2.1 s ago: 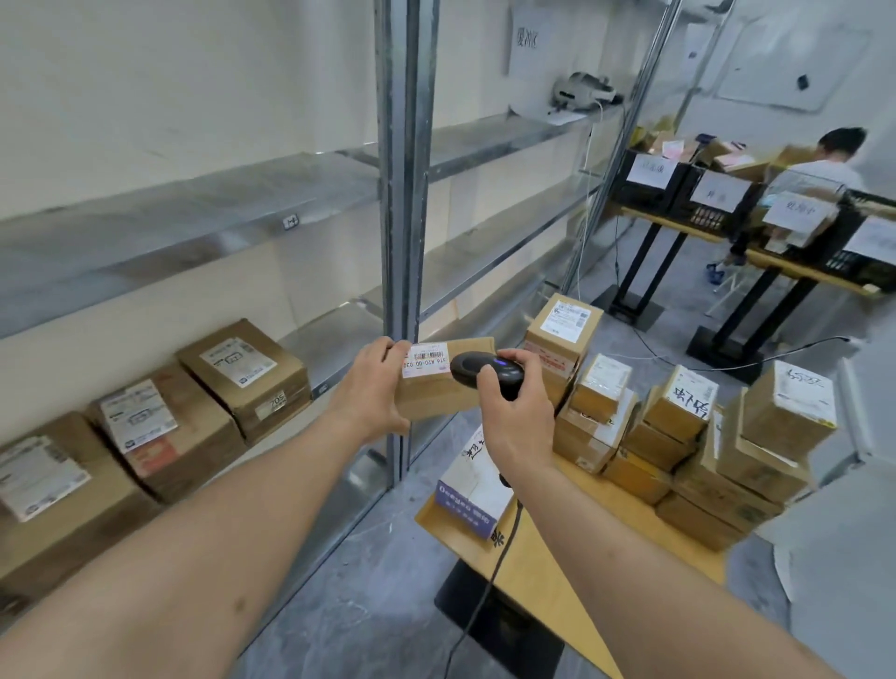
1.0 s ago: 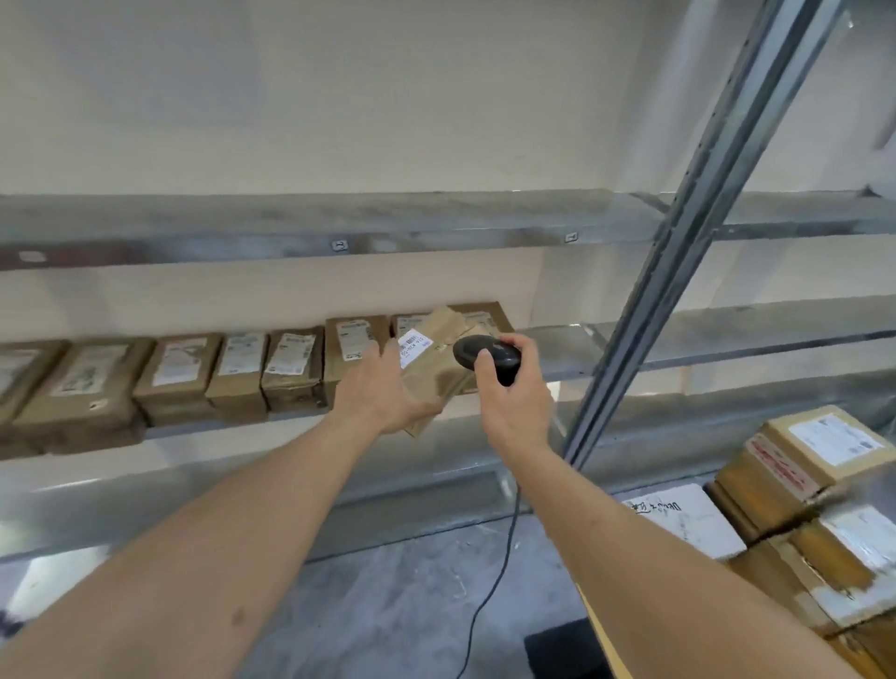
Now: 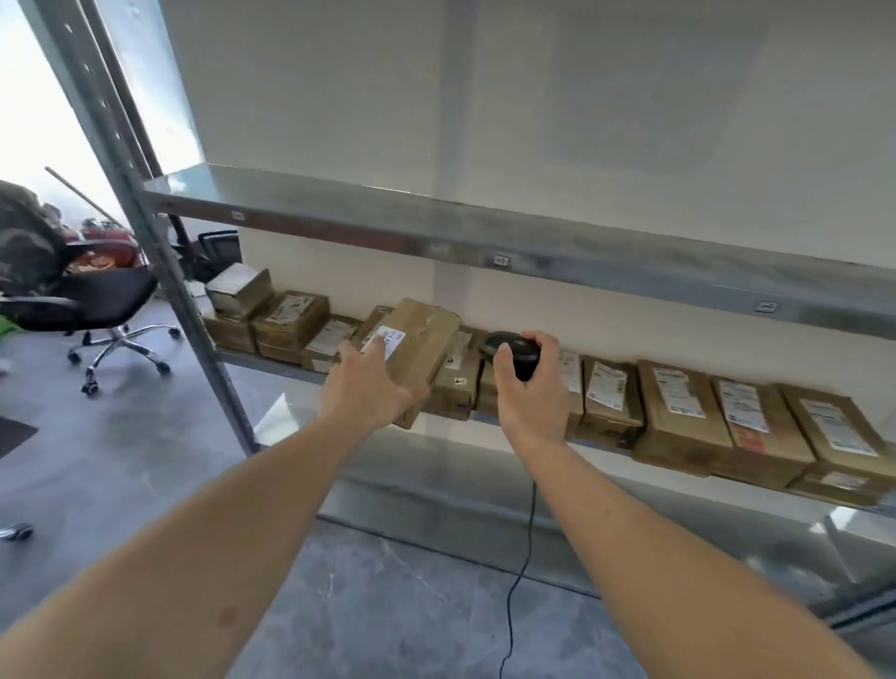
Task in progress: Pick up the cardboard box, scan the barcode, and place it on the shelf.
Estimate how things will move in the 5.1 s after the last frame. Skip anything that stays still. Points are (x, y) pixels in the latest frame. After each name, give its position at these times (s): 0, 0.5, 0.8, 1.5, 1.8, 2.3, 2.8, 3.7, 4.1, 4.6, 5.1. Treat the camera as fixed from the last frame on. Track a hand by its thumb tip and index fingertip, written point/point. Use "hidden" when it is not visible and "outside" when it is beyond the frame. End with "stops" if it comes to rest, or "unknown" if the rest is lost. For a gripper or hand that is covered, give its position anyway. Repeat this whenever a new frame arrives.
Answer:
black barcode scanner: (512, 351) (377, 301) (347, 287) (311, 285) (316, 284) (347, 290) (446, 338) outside outside outside outside
taped cardboard box with small label: (410, 353) (313, 312) (290, 295) (272, 288) (272, 286) (270, 294) (270, 294) hidden hidden hidden hidden
left hand: (431, 386)/(384, 342) (326, 331)/(282, 299) (302, 307)/(262, 282) (282, 296)/(250, 279) (287, 291)/(267, 277) (316, 300)/(318, 289) (408, 335)/(415, 316) outside outside outside outside
right hand: (507, 345)/(523, 335) (370, 293)/(389, 290) (339, 280)/(356, 278) (303, 277)/(326, 279) (308, 278)/(329, 279) (340, 280)/(362, 281) (440, 324)/(463, 327) outside outside outside outside

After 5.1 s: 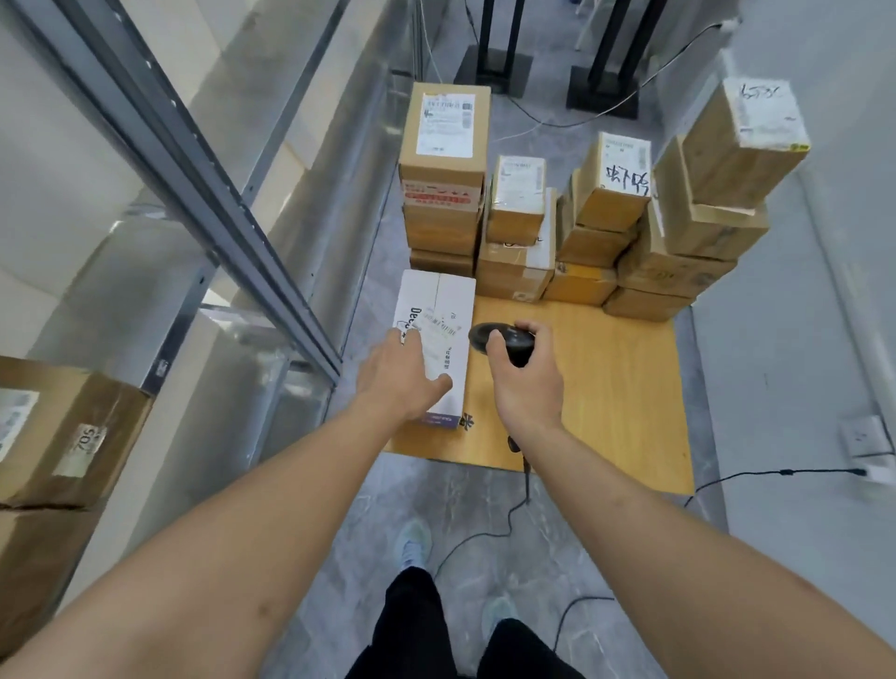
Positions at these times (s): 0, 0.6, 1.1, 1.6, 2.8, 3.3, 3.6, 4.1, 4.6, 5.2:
black barcode scanner: (504, 340) (490, 339) (477, 366) (479, 383) (446, 371) (322, 493) outside hidden hidden hidden
white and purple box: (433, 340) (432, 341) (393, 384) (414, 397) (347, 355) (202, 367) (75, 475) outside outside hidden
left hand: (447, 376)/(414, 342) (468, 392)/(408, 322) (453, 424)/(365, 376) (405, 422)/(374, 408) (363, 446)/(287, 388) (192, 549)/(26, 482) outside unknown
right hand: (499, 333)/(513, 325) (487, 334)/(501, 326) (472, 360)/(484, 350) (473, 376)/(486, 365) (436, 363)/(447, 350) (298, 468)/(331, 456) outside unknown

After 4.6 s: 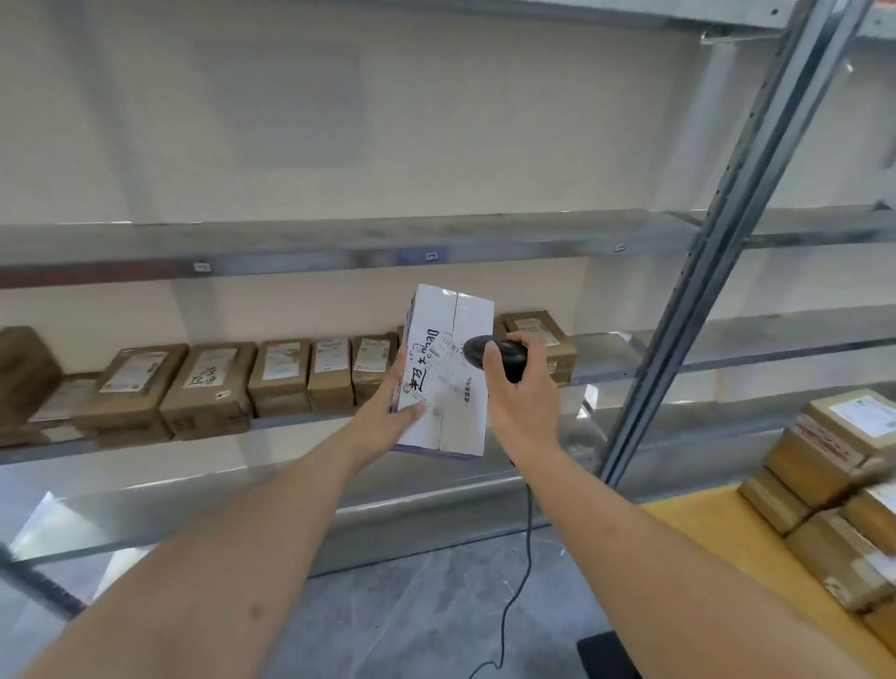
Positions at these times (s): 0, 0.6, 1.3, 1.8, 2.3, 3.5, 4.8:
black barcode scanner: (497, 356) (239, 370) (27, 371) (40, 353) (44, 354) (64, 350) (23, 368)
white and purple box: (445, 371) (178, 413) outside outside outside outside outside
left hand: (428, 404)/(406, 345) (185, 435)/(145, 384) outside outside outside (47, 406)/(48, 372) (42, 372)/(82, 351)
right hand: (492, 347)/(505, 341) (222, 369)/(242, 353) (2, 366)/(41, 355) (16, 346)/(50, 340) (28, 349)/(53, 344) (50, 344)/(73, 339) (6, 352)/(46, 351)

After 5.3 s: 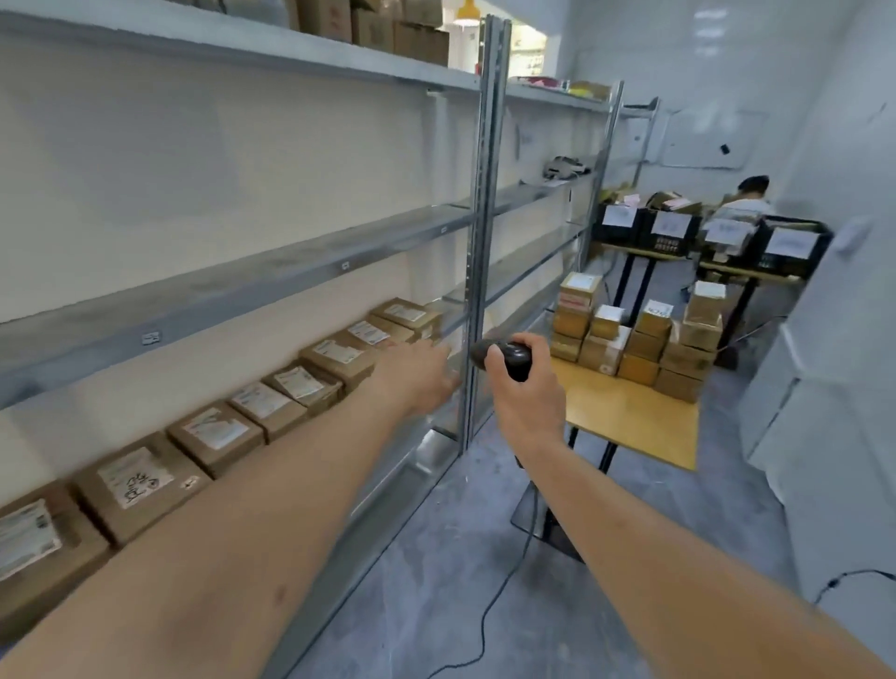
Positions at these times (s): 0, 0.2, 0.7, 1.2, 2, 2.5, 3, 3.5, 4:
black barcode scanner: (504, 357) (599, 343) (713, 298) (732, 273) (772, 283) (767, 292) (780, 278) (783, 267) (756, 271)
small cardboard box with handwritten number: (706, 301) (706, 301) (706, 301) (706, 301) (720, 290) (715, 295) (730, 291) (727, 287) (700, 297)
left hand: (456, 372)/(442, 355) (548, 353)/(531, 338) (668, 305)/(655, 297) (697, 282)/(692, 274) (734, 298)/(710, 287) (737, 299)/(705, 295) (725, 302)/(721, 273) (718, 301)/(720, 269) (684, 310)/(687, 274)
right hand: (496, 347)/(508, 341) (594, 335)/(604, 332) (710, 289)/(721, 290) (730, 265)/(741, 267) (772, 278)/(779, 279) (767, 287)/(772, 288) (780, 274)/(785, 273) (784, 264)/(789, 261) (754, 267)/(762, 263)

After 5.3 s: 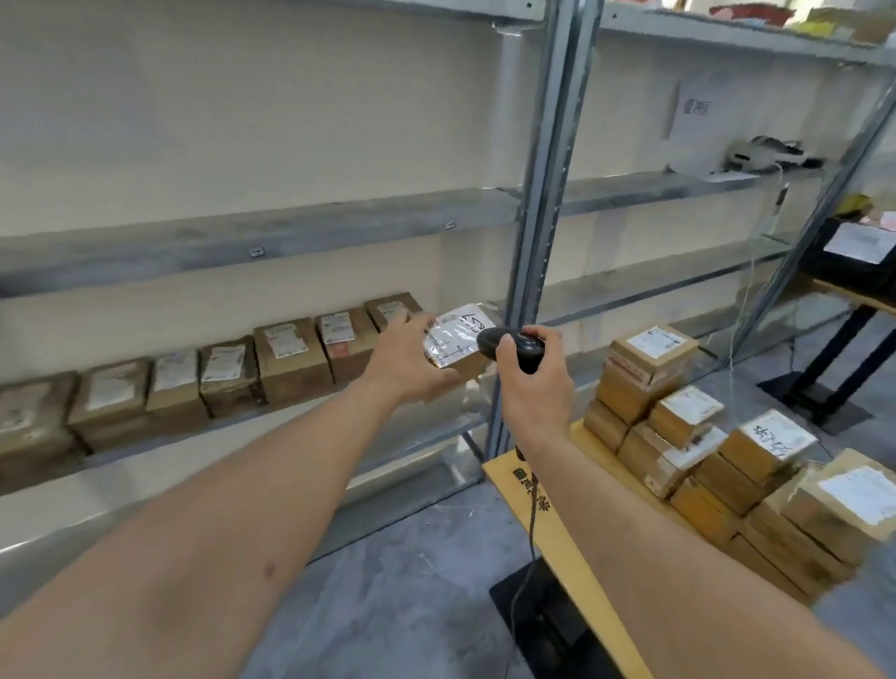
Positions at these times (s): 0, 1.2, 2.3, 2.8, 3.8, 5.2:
black barcode scanner: (512, 347) outside outside outside (65, 397) outside
small cardboard box with handwritten number: (461, 340) outside outside outside hidden hidden
left hand: (460, 377)/(435, 323) outside outside outside (95, 410)/(133, 371) (823, 523)/(811, 487)
right hand: (510, 337)/(522, 332) outside outside outside (51, 382)/(89, 383) outside

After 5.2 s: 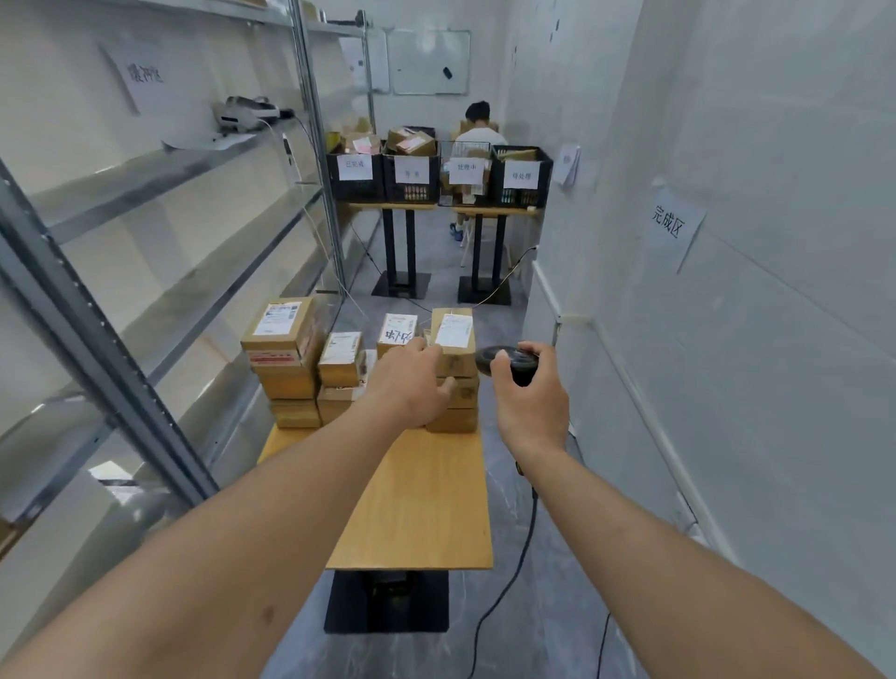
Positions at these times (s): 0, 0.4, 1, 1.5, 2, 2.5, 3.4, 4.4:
black barcode scanner: (508, 364) (500, 323) (495, 307) (506, 315) (516, 277) (518, 263) (441, 282) outside
flat cardboard box with white label: (454, 339) (454, 339) (454, 339) (452, 339) (469, 283) (460, 263) (357, 276) outside
left hand: (456, 375)/(438, 357) (465, 340)/(450, 322) (481, 335)/(459, 327) (488, 346)/(441, 322) (472, 314)/(458, 257) (460, 298)/(451, 233) (396, 300)/(334, 258) outside
right hand: (505, 352)/(517, 348) (498, 315)/(510, 313) (493, 301)/(502, 300) (504, 310)/(511, 309) (515, 274)/(519, 267) (517, 259)/(520, 253) (439, 269)/(445, 269) outside

